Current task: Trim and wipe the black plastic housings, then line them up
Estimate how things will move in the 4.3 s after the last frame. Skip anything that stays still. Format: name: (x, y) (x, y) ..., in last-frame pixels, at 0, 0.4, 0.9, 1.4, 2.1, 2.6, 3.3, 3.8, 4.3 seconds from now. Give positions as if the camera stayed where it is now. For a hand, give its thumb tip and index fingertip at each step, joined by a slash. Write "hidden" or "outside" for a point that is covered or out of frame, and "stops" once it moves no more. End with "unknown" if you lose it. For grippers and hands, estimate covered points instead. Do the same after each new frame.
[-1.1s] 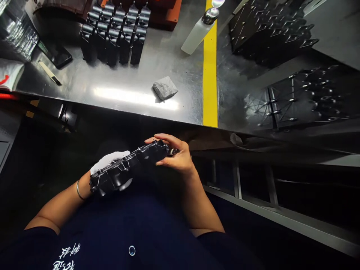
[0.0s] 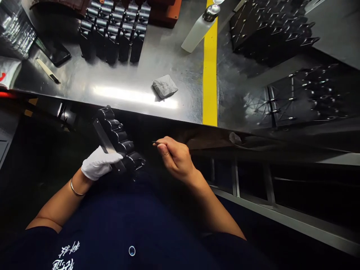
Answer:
black plastic housing: (118, 143) (122, 146) (125, 146) (128, 150) (118, 139) (121, 142) stops
slim trimming knife: (156, 143) (150, 160) (152, 146) (156, 151) (145, 142) (144, 145) (146, 147) stops
left hand: (121, 156)/(126, 145) (128, 156)/(131, 148) (124, 146)/(130, 141) (126, 147)/(133, 145) (121, 144)/(125, 139) (117, 142)/(119, 138) (122, 144)/(125, 140) (122, 144)/(125, 140) (124, 145)/(127, 143)
right hand: (156, 148)/(153, 148) (140, 175)/(154, 166) (154, 149)/(152, 153) (153, 156)/(161, 165) (142, 141)/(138, 148) (149, 148)/(140, 148) (147, 151)/(140, 152) (147, 150)/(141, 153) (148, 148)/(140, 147)

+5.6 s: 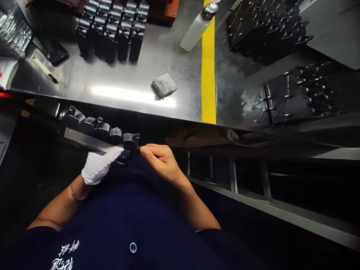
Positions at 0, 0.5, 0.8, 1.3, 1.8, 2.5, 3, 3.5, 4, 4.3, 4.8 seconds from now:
black plastic housing: (98, 135) (99, 136) (100, 137) (104, 138) (111, 140) (122, 143) (122, 143) (117, 137) (142, 144) (124, 148) (131, 169)
slim trimming knife: (140, 149) (141, 150) (149, 136) (143, 146) (142, 154) (190, 149) (189, 148) (178, 154) (168, 154) (156, 147) (150, 158)
left hand: (124, 146)/(111, 125) (124, 150)/(113, 129) (126, 150)/(121, 142) (123, 156)/(126, 148) unknown
right hand: (142, 150)/(150, 164) (144, 150)/(143, 162) (150, 141)/(149, 139) (145, 147)/(143, 152) (143, 156)/(146, 164) (146, 161)/(157, 166) (148, 163)/(159, 168) (145, 175)/(156, 176) (137, 161)/(138, 138) (138, 148)/(134, 142) (142, 156)/(137, 159)

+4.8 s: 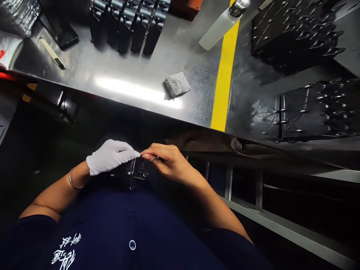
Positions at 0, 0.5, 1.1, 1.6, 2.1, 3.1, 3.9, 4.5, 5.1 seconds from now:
black plastic housing: (133, 168) (133, 163) (133, 167) (134, 167) (136, 167) (138, 172) (134, 159) (135, 158) (136, 156)
slim trimming knife: (154, 158) (142, 154) (143, 157) (147, 160) (153, 165) (151, 168) (151, 158) (154, 159) (154, 172)
left hand: (139, 153)/(137, 158) (133, 147)/(130, 153) (137, 151)/(132, 157) (138, 150)/(131, 157) (141, 151)/(133, 158) (144, 156)/(135, 161) (136, 139)/(130, 151) (137, 137)/(130, 150) (140, 134)/(128, 149)
right hand: (146, 156)/(141, 158) (147, 153)/(149, 166) (147, 157)/(156, 171) (151, 160)/(155, 174) (157, 165)/(158, 176) (149, 188)/(157, 179) (144, 168)/(154, 165) (146, 168)/(154, 161) (156, 167)/(162, 177)

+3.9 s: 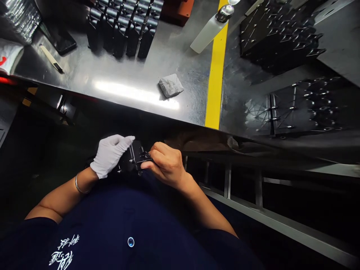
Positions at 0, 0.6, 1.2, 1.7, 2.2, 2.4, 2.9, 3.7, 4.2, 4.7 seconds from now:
black plastic housing: (132, 157) (133, 156) (133, 154) (128, 152) (128, 152) (128, 152) (133, 156) (139, 111) (163, 35) (161, 33)
slim trimming knife: (147, 155) (151, 156) (151, 168) (146, 145) (147, 153) (144, 149) (147, 161) (161, 133) hidden hidden
left hand: (133, 137)/(127, 149) (134, 136)/(127, 149) (136, 132)/(125, 148) (131, 127)/(131, 140) (134, 127)/(131, 142) (132, 127)/(128, 143) (135, 136)/(129, 146) (118, 85)/(126, 90) (129, 86)/(129, 94) (138, 92)/(135, 100)
right hand: (140, 165)/(151, 163) (142, 165)/(150, 158) (152, 164)/(158, 174) (152, 147)/(150, 150) (151, 152)/(148, 159) (150, 150)/(148, 156) (150, 162)/(159, 175) (147, 126)/(151, 110) (170, 23)/(173, 22) (285, 8)/outside

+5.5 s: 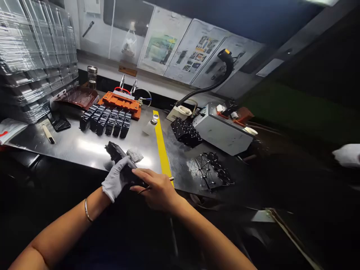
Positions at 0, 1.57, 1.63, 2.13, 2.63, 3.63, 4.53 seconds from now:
black plastic housing: (124, 163) (111, 179) (112, 176) (108, 177) (111, 172) (108, 181) (110, 183)
slim trimming knife: (160, 182) hidden hidden hidden (131, 183) (151, 177) (149, 180)
folded grey wiping cloth: (135, 156) (122, 157) (123, 156) (118, 158) (98, 184) (127, 160) (133, 152)
right hand: (142, 176)/(140, 167) (121, 167)/(119, 160) (121, 166)/(119, 159) (117, 169)/(115, 161) (105, 182)/(100, 173) (127, 166)/(125, 158) (124, 164)/(125, 168)

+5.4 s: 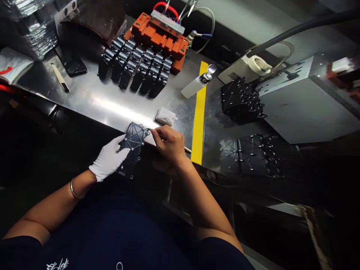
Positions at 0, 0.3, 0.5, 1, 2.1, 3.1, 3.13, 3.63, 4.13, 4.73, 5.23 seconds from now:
black plastic housing: (132, 149) (132, 148) (133, 149) (132, 148) (133, 148) (129, 166) (130, 164) (115, 156) (124, 171) (116, 156) (102, 147)
slim trimming knife: (186, 149) (184, 156) (186, 156) (188, 153) (184, 154) (172, 176) (171, 177) (144, 168) (134, 178) (158, 180) (137, 163)
left hand: (132, 149)/(129, 135) (131, 149)/(129, 136) (131, 150)/(130, 137) (131, 149)/(130, 136) (130, 150)/(131, 136) (112, 168)/(116, 154) (115, 175)/(120, 160) (116, 162)/(115, 151) (121, 171)/(121, 161) (116, 159)/(120, 164) (126, 151)/(109, 131)
right hand: (152, 131)/(152, 136) (149, 144)/(150, 148) (148, 143)/(150, 147) (148, 143)/(151, 147) (150, 145)/(150, 148) (154, 171)/(148, 165) (155, 171)/(149, 164) (142, 175)/(138, 169) (133, 182)/(131, 176) (138, 177)/(142, 158) (141, 170)/(134, 168)

